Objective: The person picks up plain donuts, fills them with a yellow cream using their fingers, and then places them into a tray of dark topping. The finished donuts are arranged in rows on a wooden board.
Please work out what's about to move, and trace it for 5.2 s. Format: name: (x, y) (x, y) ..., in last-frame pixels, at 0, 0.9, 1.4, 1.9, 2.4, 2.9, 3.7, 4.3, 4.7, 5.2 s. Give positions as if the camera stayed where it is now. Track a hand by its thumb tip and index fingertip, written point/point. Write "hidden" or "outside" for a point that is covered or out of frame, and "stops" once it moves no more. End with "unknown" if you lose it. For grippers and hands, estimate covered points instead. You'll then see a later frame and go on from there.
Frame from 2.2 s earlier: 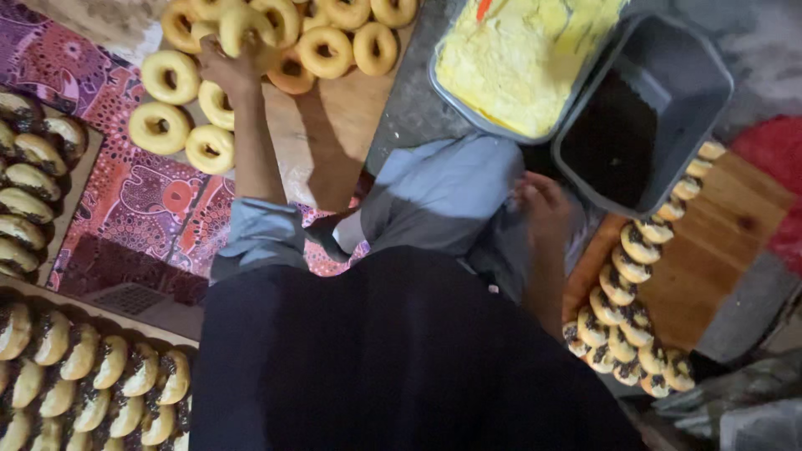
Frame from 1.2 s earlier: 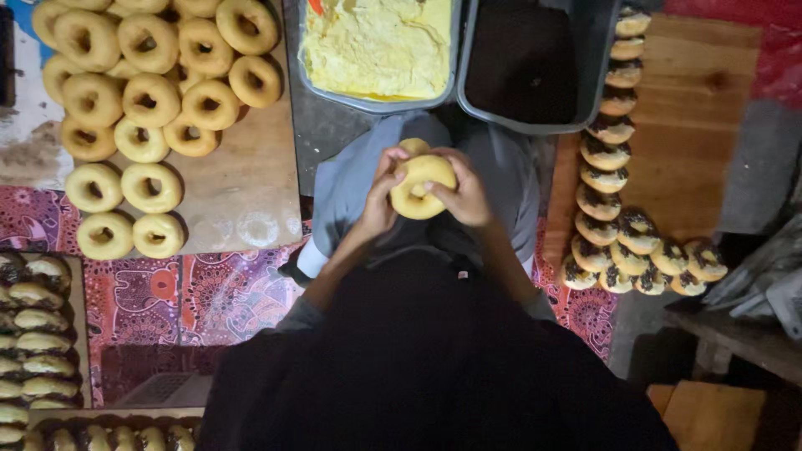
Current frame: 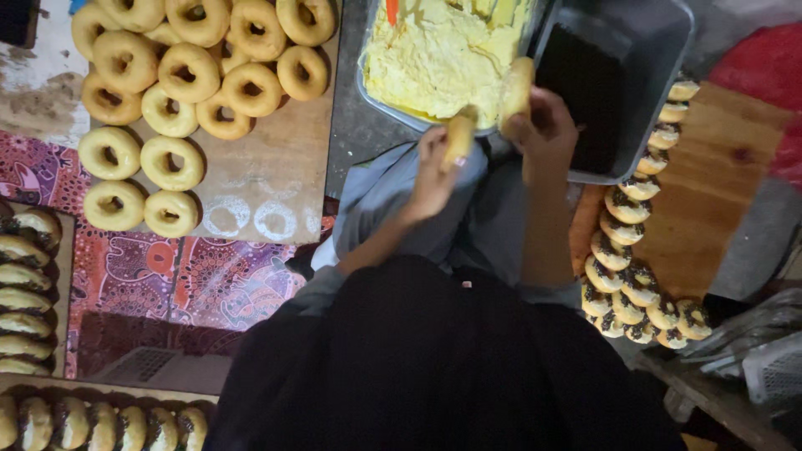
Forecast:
ring donut: (516, 95) (432, 108) (453, 164) (517, 166) (605, 111) (589, 119) (675, 231) (639, 255) stops
ring donut: (459, 140) (398, 152) (427, 170) (452, 171) (434, 194) (431, 186) (441, 171) (477, 176) (499, 218) (562, 77)
left hand: (459, 162)/(456, 141) (360, 130)/(400, 120) (409, 142)/(434, 134) (411, 148)/(441, 141) (393, 172)/(420, 169) (387, 169)/(415, 168) (381, 146)/(407, 149) (410, 156)/(435, 161) (476, 184)/(482, 188) (439, 159)/(464, 168)
right hand: (511, 117)/(524, 94) (422, 134)/(429, 100) (455, 193)/(464, 159) (489, 172)/(506, 140) (584, 117)/(592, 95) (583, 132)/(590, 118) (661, 247)/(663, 243) (639, 249)/(649, 242) (484, 197)/(470, 186) (547, 81)/(562, 68)

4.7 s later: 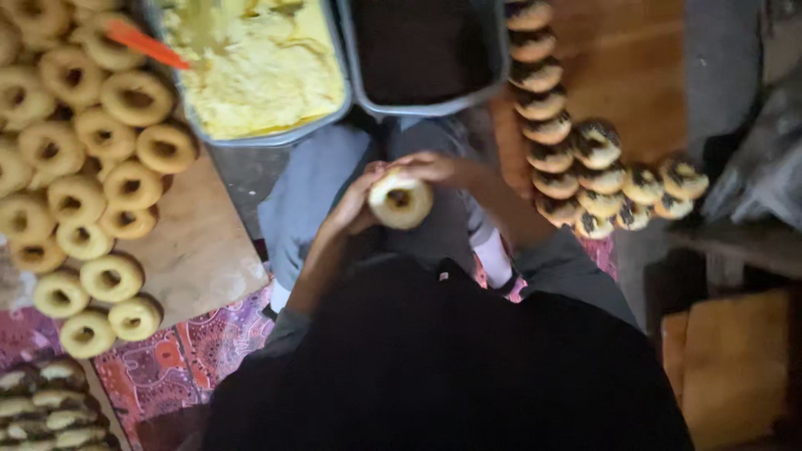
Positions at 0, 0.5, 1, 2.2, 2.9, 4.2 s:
ring donut: (400, 198) (408, 15) (410, 33) (580, 121) (597, 123) (582, 113)
left hand: (378, 169)/(393, 167) (328, 166)/(358, 161) (325, 166)/(352, 160) (318, 159)/(347, 149) (318, 166)/(347, 155) (316, 157)/(343, 145)
right hand: (403, 173)/(387, 169) (412, 21)/outside (452, 24)/(437, 12) (608, 120)/(608, 122) (421, 190)/(425, 174) (556, 138)/(606, 98)

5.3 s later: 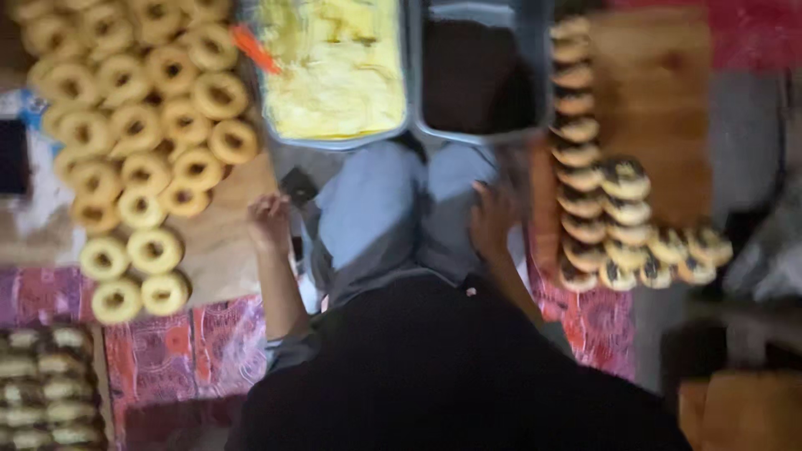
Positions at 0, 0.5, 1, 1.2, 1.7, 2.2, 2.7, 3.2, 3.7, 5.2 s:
ring donut: (164, 293) (147, 274) (97, 293) (119, 283) (328, 158) (349, 63) (358, 46) (347, 50) (354, 66) (367, 153)
ring donut: (117, 301) (117, 301) (114, 294) (113, 292) (321, 176) (318, 153) (398, 133) (334, 139) (342, 144) (361, 169)
left hand: (254, 197)/(265, 196) (130, 274)/(121, 311) (104, 285)/(79, 322) (124, 269)/(102, 306) (308, 168)/(304, 166) (290, 151)/(305, 141) (410, 149)/(397, 133) (310, 145)/(325, 124) (318, 153)/(334, 136) (340, 163)/(367, 147)
right hand: (474, 208)/(477, 184) (462, 187)/(477, 158) (444, 191)/(456, 164) (400, 200)/(394, 187) (351, 175)/(352, 147) (364, 104)/(354, 83) (377, 65)/(376, 37) (358, 86)/(348, 64) (361, 96)/(349, 80) (382, 176)/(378, 148)

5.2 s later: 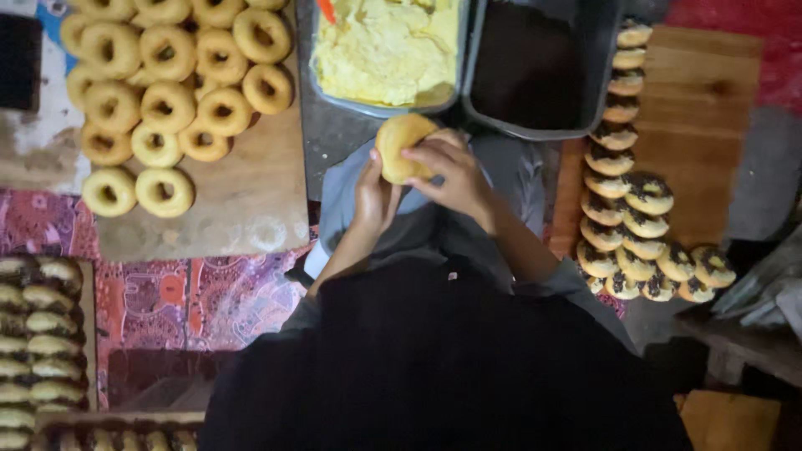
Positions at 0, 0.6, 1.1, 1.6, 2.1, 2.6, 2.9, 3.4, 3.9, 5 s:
ring donut: (409, 145) (531, 55) (543, 85) (654, 156) stops
ring donut: (390, 160) (429, 170) (431, 174) (422, 158) (438, 159) (516, 87) (507, 65) (585, 128) (655, 149) (633, 140)
left hand: (370, 152)/(396, 140) (399, 166)/(422, 159) (403, 167)/(421, 162) (395, 145)/(418, 142) (418, 143)/(443, 146) (422, 143)/(439, 144) (417, 142)/(437, 141) (416, 137)/(437, 136) (425, 133)/(447, 132) (424, 132)/(446, 129)
right hand: (414, 171)/(416, 142) (522, 61)/(531, 39) (557, 89)/(553, 68) (662, 170)/(675, 161) (647, 168)/(654, 157) (538, 80)/(532, 73) (504, 74)/(501, 58) (616, 132)/(607, 118) (675, 155)/(678, 152) (612, 172)/(657, 163)

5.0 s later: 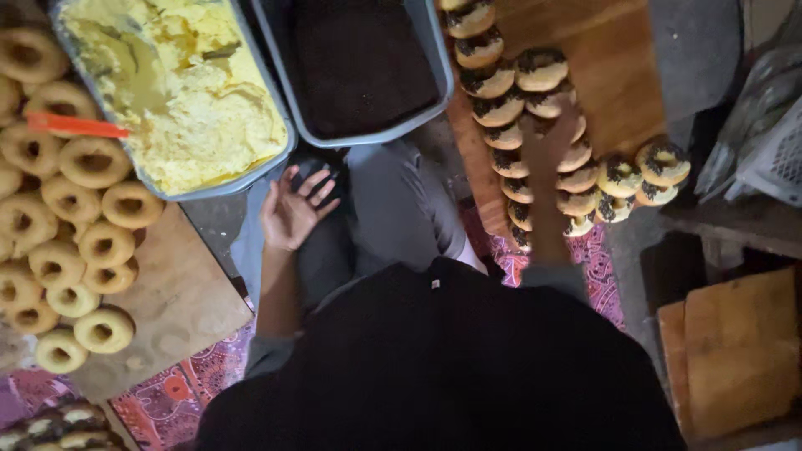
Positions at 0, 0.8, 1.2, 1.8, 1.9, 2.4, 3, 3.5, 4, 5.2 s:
ring donut: (107, 246) (107, 246) (1, 256) (240, 224) (203, 236) (168, 173) (182, 236) (186, 222) (204, 237) (358, 48)
ring donut: (56, 264) (56, 264) (115, 253) (215, 233) (219, 231) (215, 216) (230, 226) (213, 218) (215, 225) (316, 202)
left hand: (271, 183)/(294, 168) (83, 252)/(90, 259) (36, 234)/(19, 261) (208, 238)/(199, 232) (188, 237)/(196, 228) (169, 237)/(200, 205) (194, 221)/(210, 197) (176, 234)/(193, 204) (175, 242)/(196, 210) (282, 210)/(305, 193)
right hand: (507, 124)/(551, 96) (345, 211)/(343, 198) (336, 218)/(334, 206) (241, 228)/(234, 197) (229, 250)/(215, 211) (200, 197)/(173, 179) (216, 235)/(187, 228) (222, 250)/(186, 241) (237, 260)/(198, 251) (374, 67)/(365, 45)

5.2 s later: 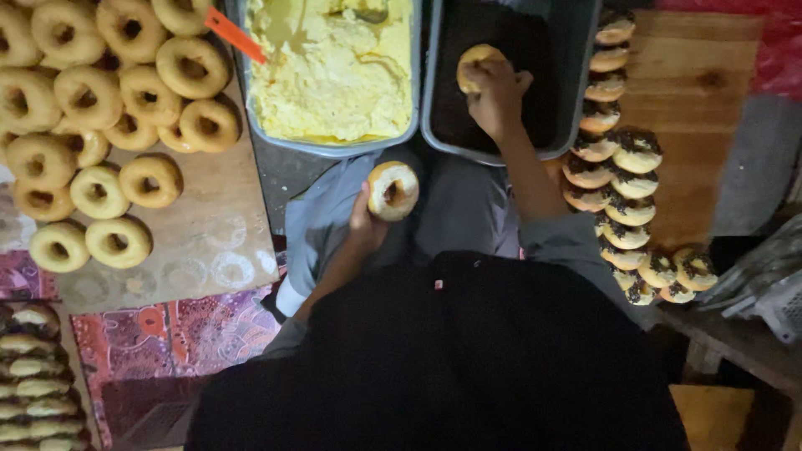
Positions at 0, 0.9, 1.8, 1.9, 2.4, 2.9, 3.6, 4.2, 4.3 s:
ring donut: (480, 68) (633, 96) stops
ring donut: (392, 190) (384, 169) (465, 100) (501, 56) (482, 79) (648, 82) (615, 77) hidden hidden
left hand: (363, 188)/(387, 179) (360, 160)/(389, 149) (388, 163)/(404, 161) (387, 165)/(405, 161) (389, 166)/(407, 162) (385, 154)/(404, 148) (389, 150)/(407, 142) (156, 190)/(166, 192) (147, 184)/(151, 193)
right hand: (487, 89)/(487, 68) (666, 92)/(671, 88) (483, 112)/(479, 100) (495, 72)/(496, 55) (490, 86)/(489, 68) (657, 98)/(664, 97) (650, 91)/(652, 81) (588, 172)/(588, 166) (581, 169)/(581, 163)

